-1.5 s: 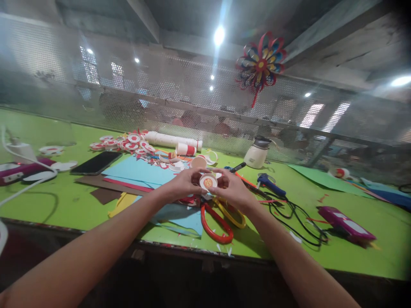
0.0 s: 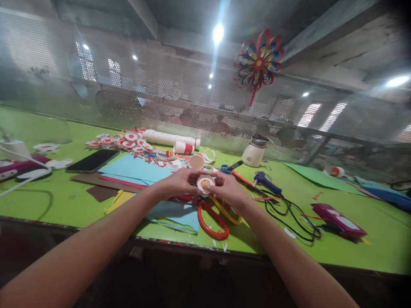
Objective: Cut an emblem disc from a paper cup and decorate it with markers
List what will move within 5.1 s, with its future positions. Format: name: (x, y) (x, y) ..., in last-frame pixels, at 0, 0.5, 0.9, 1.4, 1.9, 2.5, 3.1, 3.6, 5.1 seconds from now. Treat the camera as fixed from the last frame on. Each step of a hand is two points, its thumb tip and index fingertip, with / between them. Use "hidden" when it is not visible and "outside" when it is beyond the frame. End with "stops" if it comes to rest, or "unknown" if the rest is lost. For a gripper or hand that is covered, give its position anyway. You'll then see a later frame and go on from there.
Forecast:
left hand: (204, 195)/(213, 177) (205, 196)/(214, 179) (202, 196)/(213, 178) (205, 191)/(211, 180) (203, 187)/(207, 180) (202, 187)/(205, 181) (199, 185)/(206, 176) (203, 190)/(208, 170) (202, 195)/(211, 176)
right hand: (203, 187)/(203, 178) (202, 188)/(200, 179) (203, 182)/(202, 181) (199, 186)/(208, 188) (202, 184)/(205, 188) (199, 191)/(202, 191) (200, 185)/(203, 184) (204, 183)/(203, 178) (200, 183)/(199, 180)

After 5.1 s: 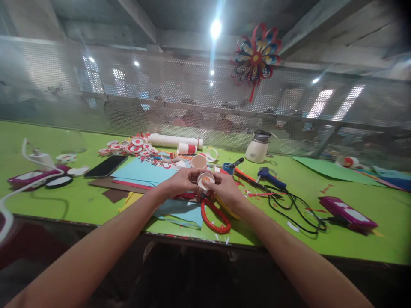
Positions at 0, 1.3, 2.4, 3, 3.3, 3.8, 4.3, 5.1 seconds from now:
white paper cup disc with red-gold emblem: (206, 181) (206, 183) (204, 176) (204, 176) (204, 177) (203, 177) (204, 174) (200, 168)
left hand: (204, 193)/(212, 175) (203, 195)/(213, 177) (203, 188)/(208, 169) (203, 188)/(207, 170) (203, 188)/(208, 170) (204, 188)/(208, 169) (207, 184)/(207, 167) (205, 177)/(204, 160)
right hand: (202, 182)/(201, 179) (201, 180)/(201, 181) (214, 164)/(211, 177) (208, 173)/(205, 175) (207, 174)/(204, 176) (207, 174)/(205, 177) (207, 173)/(204, 177) (210, 170)/(210, 173)

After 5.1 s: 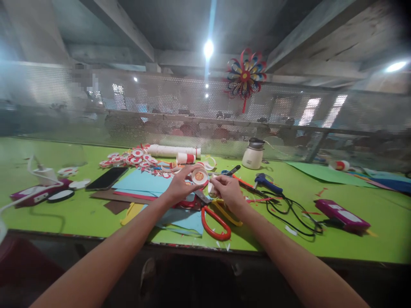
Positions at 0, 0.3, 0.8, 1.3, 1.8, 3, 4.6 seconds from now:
white paper cup disc with red-gold emblem: (199, 176) (200, 179) (201, 182) (203, 181) (204, 184) (179, 158) (178, 158)
left hand: (205, 185)/(203, 169) (204, 188)/(202, 173) (205, 192)/(202, 176) (206, 192)/(205, 175) (205, 194)/(206, 177) (185, 162)/(178, 155) (182, 161)/(176, 156)
right hand: (209, 178)/(209, 181) (210, 175)/(215, 187) (207, 180)/(206, 186) (207, 180)/(205, 184) (207, 180)/(205, 183) (217, 173)/(216, 169) (222, 160)/(224, 157)

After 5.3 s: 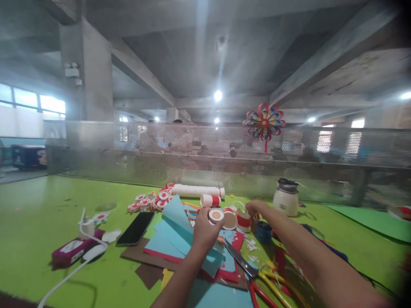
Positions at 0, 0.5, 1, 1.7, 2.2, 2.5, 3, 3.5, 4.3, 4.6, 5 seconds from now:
white paper cup disc with red-gold emblem: (216, 216) (214, 216) (216, 219) (231, 231) (237, 239) (241, 238) (241, 249) (254, 282) stops
translucent white marker pen: hidden hidden (249, 208) (279, 226) (274, 227) (269, 220) (269, 226) (292, 248) (299, 276) (303, 285) (308, 295)
left hand: (221, 220)/(215, 212) (219, 219)/(213, 213) (220, 223)/(216, 218) (237, 239)/(233, 227) (246, 251)/(236, 236) (250, 252)/(244, 234) (250, 268)/(245, 243) (263, 304)/(255, 277) (260, 306)/(261, 281) (261, 306)/(260, 282) outside/(257, 279)

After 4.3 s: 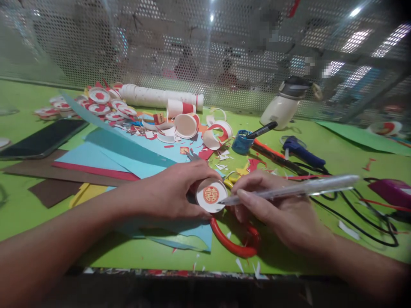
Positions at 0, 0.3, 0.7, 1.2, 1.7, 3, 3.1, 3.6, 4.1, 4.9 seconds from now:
translucent white marker pen: (289, 191) (290, 201) (291, 211) stops
right hand: (236, 197)/(235, 200) (233, 203)/(231, 205) (229, 206)/(229, 210) (228, 205)/(228, 210) (228, 206)/(228, 210) (233, 206)/(230, 212) stops

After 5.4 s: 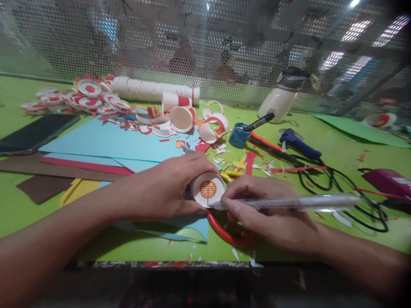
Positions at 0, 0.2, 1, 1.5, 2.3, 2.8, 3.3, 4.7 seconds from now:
white paper cup disc with red-gold emblem: (208, 189) (208, 190) (209, 191) (211, 188) (222, 171) (222, 183) (219, 174) (205, 187)
translucent white marker pen: (284, 203) (288, 201) (284, 201) (307, 181) (294, 176) (299, 188) (295, 183) (279, 179)
left hand: (210, 206)/(218, 186) (212, 206)/(218, 186) (210, 206)/(221, 186) (211, 203)/(226, 179) (218, 188)/(227, 158) (217, 198)/(236, 162) (220, 190)/(227, 157) (204, 207)/(216, 178)
right hand: (228, 203)/(226, 211) (229, 198)/(226, 205) (225, 202)/(225, 212) (247, 160)/(235, 163) (229, 171)/(239, 163) (232, 173)/(239, 170) (230, 177)/(238, 170) (232, 179)/(227, 186)

